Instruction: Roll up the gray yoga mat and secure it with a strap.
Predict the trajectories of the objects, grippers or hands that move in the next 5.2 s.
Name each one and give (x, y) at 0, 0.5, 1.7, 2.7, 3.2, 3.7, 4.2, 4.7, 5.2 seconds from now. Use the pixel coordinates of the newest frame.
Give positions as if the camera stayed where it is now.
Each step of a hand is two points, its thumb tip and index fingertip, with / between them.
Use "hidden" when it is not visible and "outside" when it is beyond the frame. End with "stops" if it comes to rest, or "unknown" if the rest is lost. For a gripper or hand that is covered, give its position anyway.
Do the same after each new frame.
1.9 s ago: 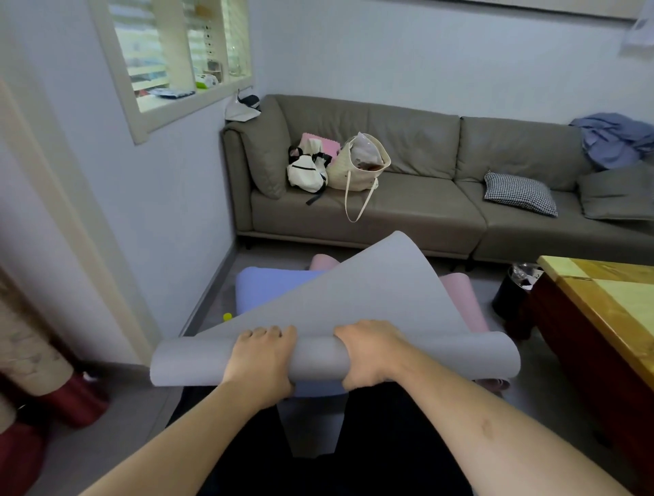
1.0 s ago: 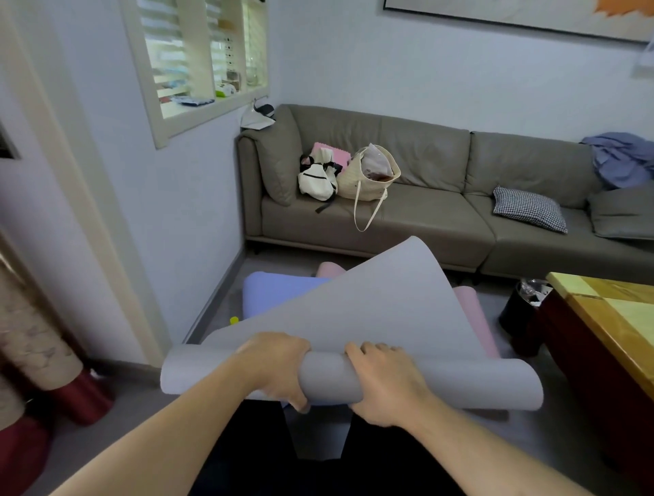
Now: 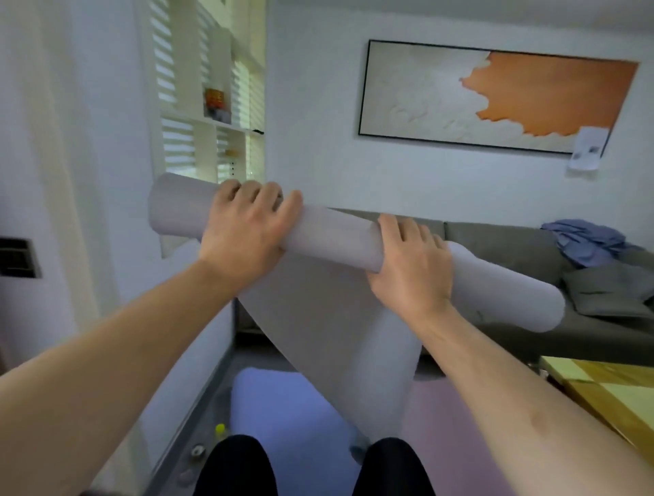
gray yoga mat: (342, 243) (339, 423) (335, 493) outside (332, 490) (328, 485) (328, 477) (328, 484) (328, 491)
left hand: (267, 227)/(279, 203) (274, 435)/(283, 390) outside/(302, 467) outside/(292, 484) outside/(302, 463) outside/(298, 470) outside/(292, 466) outside/(292, 470) outside/(297, 473)
right hand: (384, 268)/(389, 229) (356, 436)/(353, 394) outside/(350, 479) outside/(354, 478) outside/(348, 481) outside/(360, 476) outside/(355, 461) outside/(347, 460) outside/(353, 471)

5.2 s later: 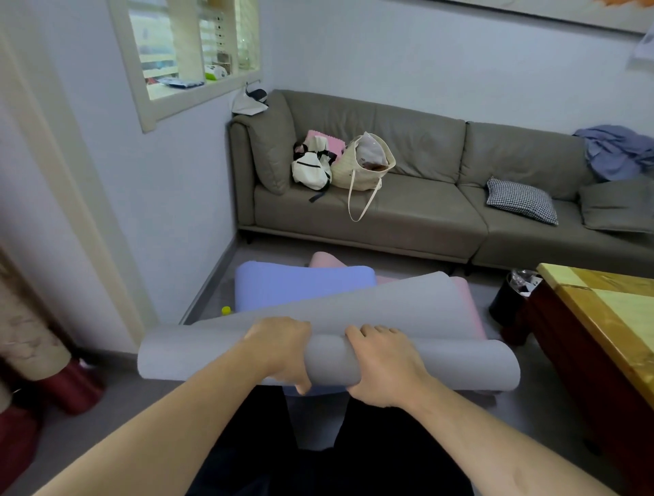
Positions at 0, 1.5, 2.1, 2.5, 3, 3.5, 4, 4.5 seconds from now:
gray yoga mat: (329, 359) (332, 352) (336, 350) (340, 346) (337, 346) (340, 353) (339, 360) (337, 352)
left hand: (303, 388)/(300, 344) (290, 397)/(290, 348) (303, 375)/(304, 330) (302, 365)/(302, 322) (304, 365)/(303, 321) (305, 371)/(306, 325) (312, 386)/(309, 334) (304, 383)/(308, 334)
right hand: (350, 383)/(354, 345) (395, 383)/(386, 346) (365, 395)/(364, 332) (367, 372)/(365, 337) (365, 378)/(363, 339) (371, 390)/(370, 353) (381, 391)/(366, 362) (370, 380)/(362, 342)

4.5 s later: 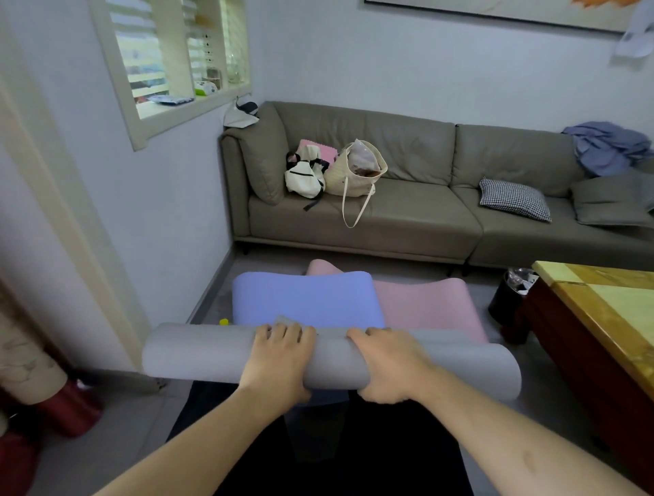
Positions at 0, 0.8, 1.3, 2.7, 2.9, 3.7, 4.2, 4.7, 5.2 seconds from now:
gray yoga mat: (332, 361) (324, 359) (326, 355) (323, 356) (321, 353) (321, 340) (317, 359) (324, 359) (320, 355)
left hand: (301, 394)/(303, 344) (307, 388)/(301, 348) (286, 380)/(296, 331) (288, 373)/(298, 329) (290, 379)/(297, 331) (290, 357)/(296, 319) (288, 389)/(291, 344) (302, 388)/(307, 335) (308, 379)/(310, 332)
right hand: (367, 388)/(357, 350) (354, 387)/(357, 344) (351, 376)/(350, 337) (348, 378)/(347, 340) (344, 386)/(344, 333) (343, 365)/(347, 329) (334, 395)/(341, 334) (341, 384)/(341, 344) (346, 390)/(341, 337)

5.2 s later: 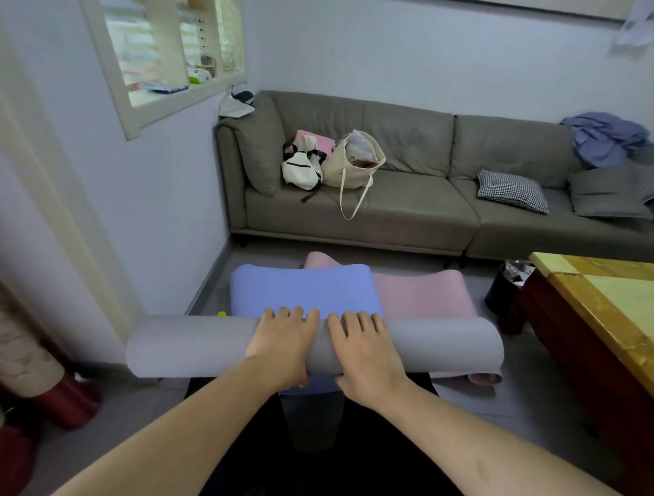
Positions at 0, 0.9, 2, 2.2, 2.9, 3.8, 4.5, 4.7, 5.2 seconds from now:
right hand: (345, 381)/(340, 328) (342, 378)/(337, 323) (348, 377)/(338, 327) (344, 370)/(334, 322) (345, 379)/(345, 326) (349, 361)/(341, 316) (335, 379)/(335, 316) (343, 367)/(336, 320) (337, 373)/(335, 320)

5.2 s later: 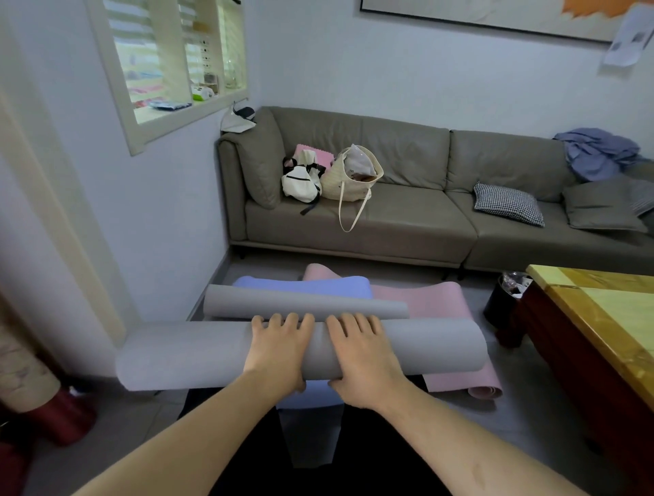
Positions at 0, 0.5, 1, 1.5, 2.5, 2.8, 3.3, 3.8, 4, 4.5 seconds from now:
left hand: (300, 381)/(303, 326) (296, 386)/(299, 335) (301, 388)/(302, 327) (298, 381)/(300, 327) (305, 386)/(306, 322) (305, 387)/(303, 330) (291, 377)/(300, 327) (292, 380)/(300, 317) (294, 365)/(304, 309) (297, 385)/(305, 329)
right hand: (336, 387)/(333, 333) (336, 386)/(333, 327) (336, 382)/(333, 329) (334, 389)/(331, 328) (337, 384)/(331, 334) (335, 391)/(330, 323) (337, 381)/(329, 321) (341, 383)/(331, 324) (338, 372)/(328, 321) (336, 391)/(330, 322)

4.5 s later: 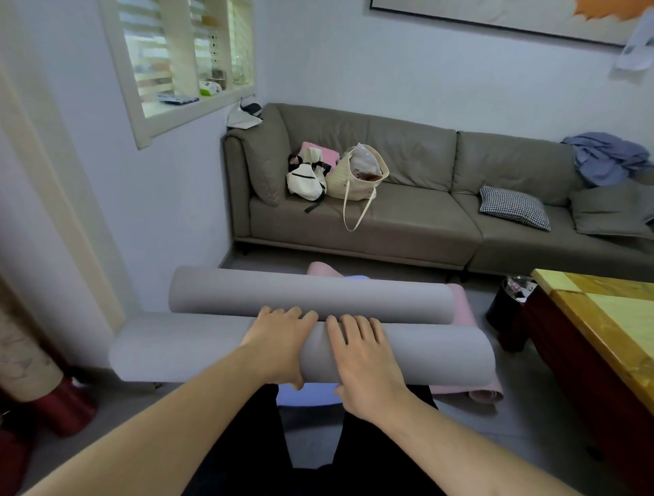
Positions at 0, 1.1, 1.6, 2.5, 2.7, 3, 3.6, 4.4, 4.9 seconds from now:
left hand: (300, 384)/(308, 328) (297, 372)/(303, 325) (293, 377)/(308, 311) (297, 380)/(308, 317) (297, 387)/(309, 325) (298, 384)/(309, 322) (304, 379)/(305, 294) (295, 379)/(306, 327) (296, 384)/(303, 329)
right hand: (338, 391)/(333, 322) (334, 383)/(330, 315) (333, 377)/(324, 317) (340, 326)/(339, 291) (338, 314)/(338, 278) (334, 311)/(336, 284) (313, 363)/(322, 316) (327, 390)/(329, 330) (316, 343)/(322, 325)

